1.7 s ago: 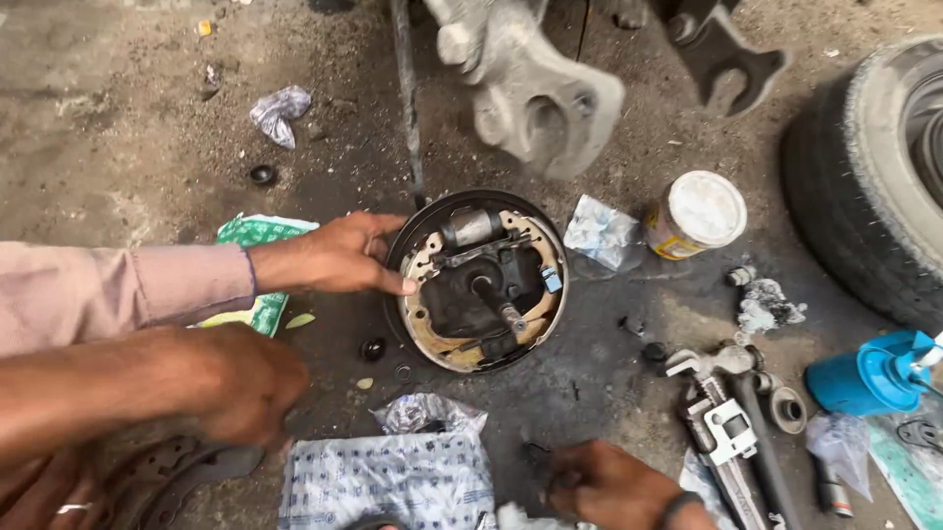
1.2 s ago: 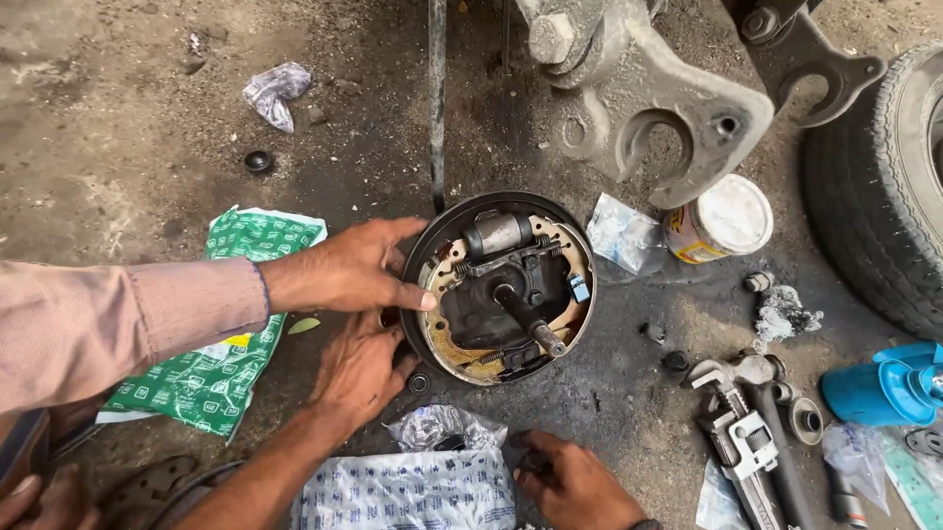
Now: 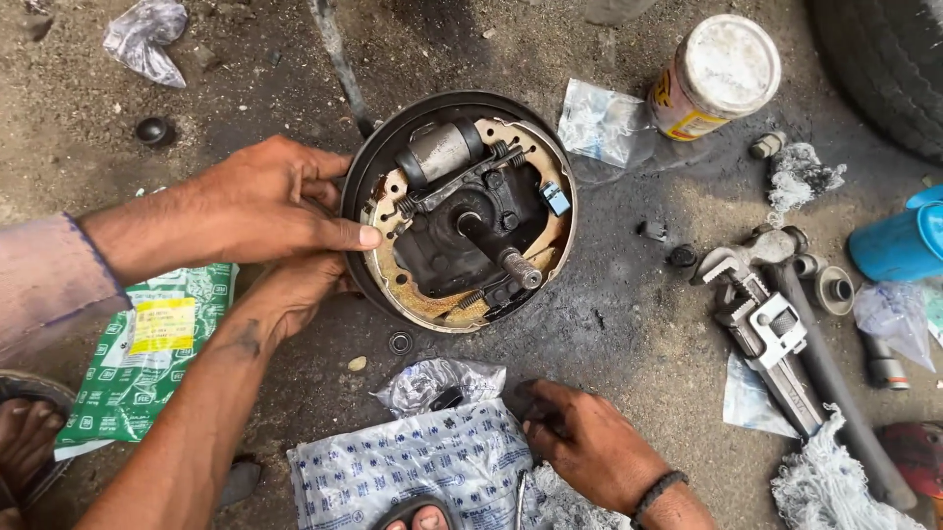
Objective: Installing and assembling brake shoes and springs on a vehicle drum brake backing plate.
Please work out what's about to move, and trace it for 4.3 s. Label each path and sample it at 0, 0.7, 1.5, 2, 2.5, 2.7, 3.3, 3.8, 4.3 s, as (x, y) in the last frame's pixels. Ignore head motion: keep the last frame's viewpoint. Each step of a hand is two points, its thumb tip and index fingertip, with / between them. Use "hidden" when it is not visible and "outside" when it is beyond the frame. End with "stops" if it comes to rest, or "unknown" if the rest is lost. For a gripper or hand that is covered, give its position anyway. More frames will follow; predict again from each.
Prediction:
small clear plastic parts bag: (439, 386) (439, 386) (439, 386) (439, 386) (439, 386) (439, 386) (439, 386) (408, 397) (424, 369)
left hand: (379, 250)/(385, 245) (382, 246)/(390, 259) (346, 245)/(386, 255) (341, 248)/(382, 258) (385, 279)/(385, 264) (395, 275)/(384, 261) (388, 277)/(383, 256) (374, 270)/(370, 247) (393, 252)/(389, 227)
right hand: (521, 426)/(519, 404) (513, 427)/(514, 406) (425, 304)/(409, 273) (438, 294)/(409, 275) (449, 293)/(429, 280) (462, 345)/(456, 343) (493, 382)/(490, 367) (439, 431)/(431, 394) (454, 403)/(448, 375)

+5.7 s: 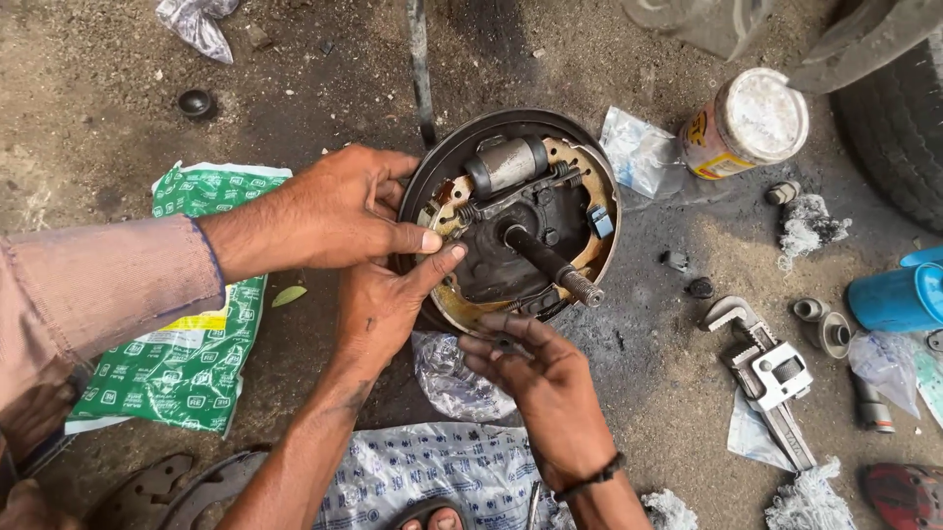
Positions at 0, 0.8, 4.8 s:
blue shoe retaining clip: (498, 336) (481, 300) (464, 311)
thin metal rod tool: (533, 506) hidden (514, 427)
left hand: (431, 244)/(436, 189) (437, 239)/(438, 197) (437, 249)/(438, 211)
right hand: (496, 356)/(487, 318) (481, 317)/(473, 304) (402, 407)/(412, 392)

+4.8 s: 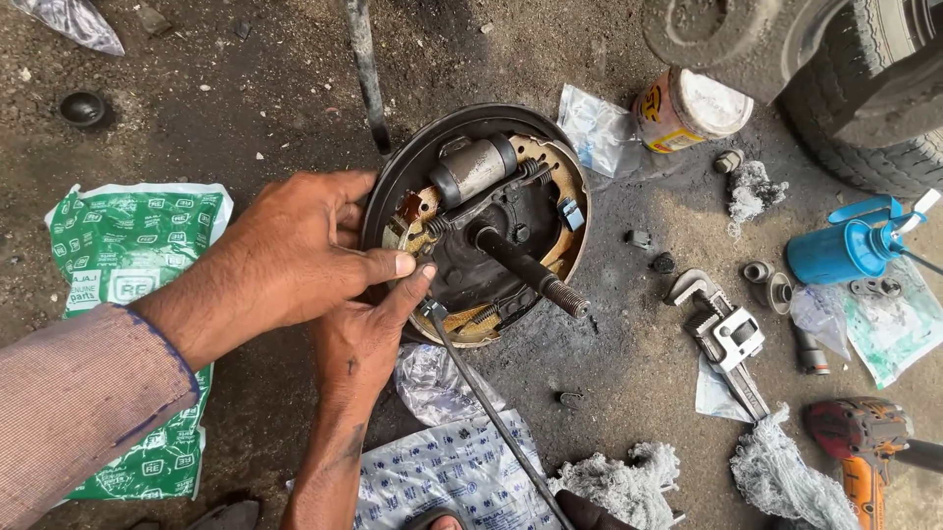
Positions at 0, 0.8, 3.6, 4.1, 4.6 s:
drum brake backing plate assembly: (476, 225) (484, 224) (489, 284) stops
blue shoe retaining clip: (435, 311) (442, 310) (446, 381) stops
thin metal rod tool: (497, 420) (489, 414) (652, 435) stops
wad of white cotton waste: (619, 486) (619, 486) outside outside outside
left hand: (406, 267)/(401, 217) (414, 275)/(401, 218) (407, 306)/(413, 235) (408, 299)/(405, 236) (426, 293)/(420, 228)
right hand: (376, 418)/(386, 404) (395, 285)/(378, 272) unknown

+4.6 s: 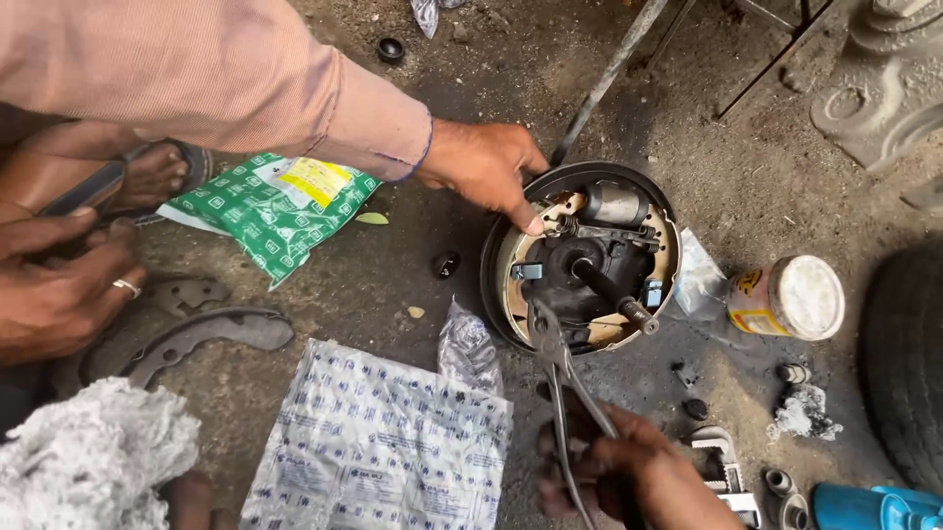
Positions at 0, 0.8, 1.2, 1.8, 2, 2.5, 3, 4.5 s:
blue shoe retaining clip: (528, 271) (528, 271) (528, 271) (528, 271) (528, 271) (510, 261) stops
long metal pliers: (564, 390) (569, 355) (556, 364) (494, 450) (548, 374) (550, 321) (541, 312) (538, 367)
wad of white cotton waste: (100, 459) (112, 451) (132, 450) (435, 496) (436, 505) (421, 517) (417, 508) (422, 525)
left hand: (533, 233)/(547, 205) (533, 232)/(543, 199) (531, 232)/(543, 203) (525, 221)/(539, 200) stops
right hand: (589, 443)/(564, 413) (592, 401)/(561, 362) (579, 415)/(516, 344) (557, 472)/(535, 380) (601, 456)/(580, 378) (601, 414)/(585, 350) (573, 404)/(576, 343) (540, 443)/(526, 409)

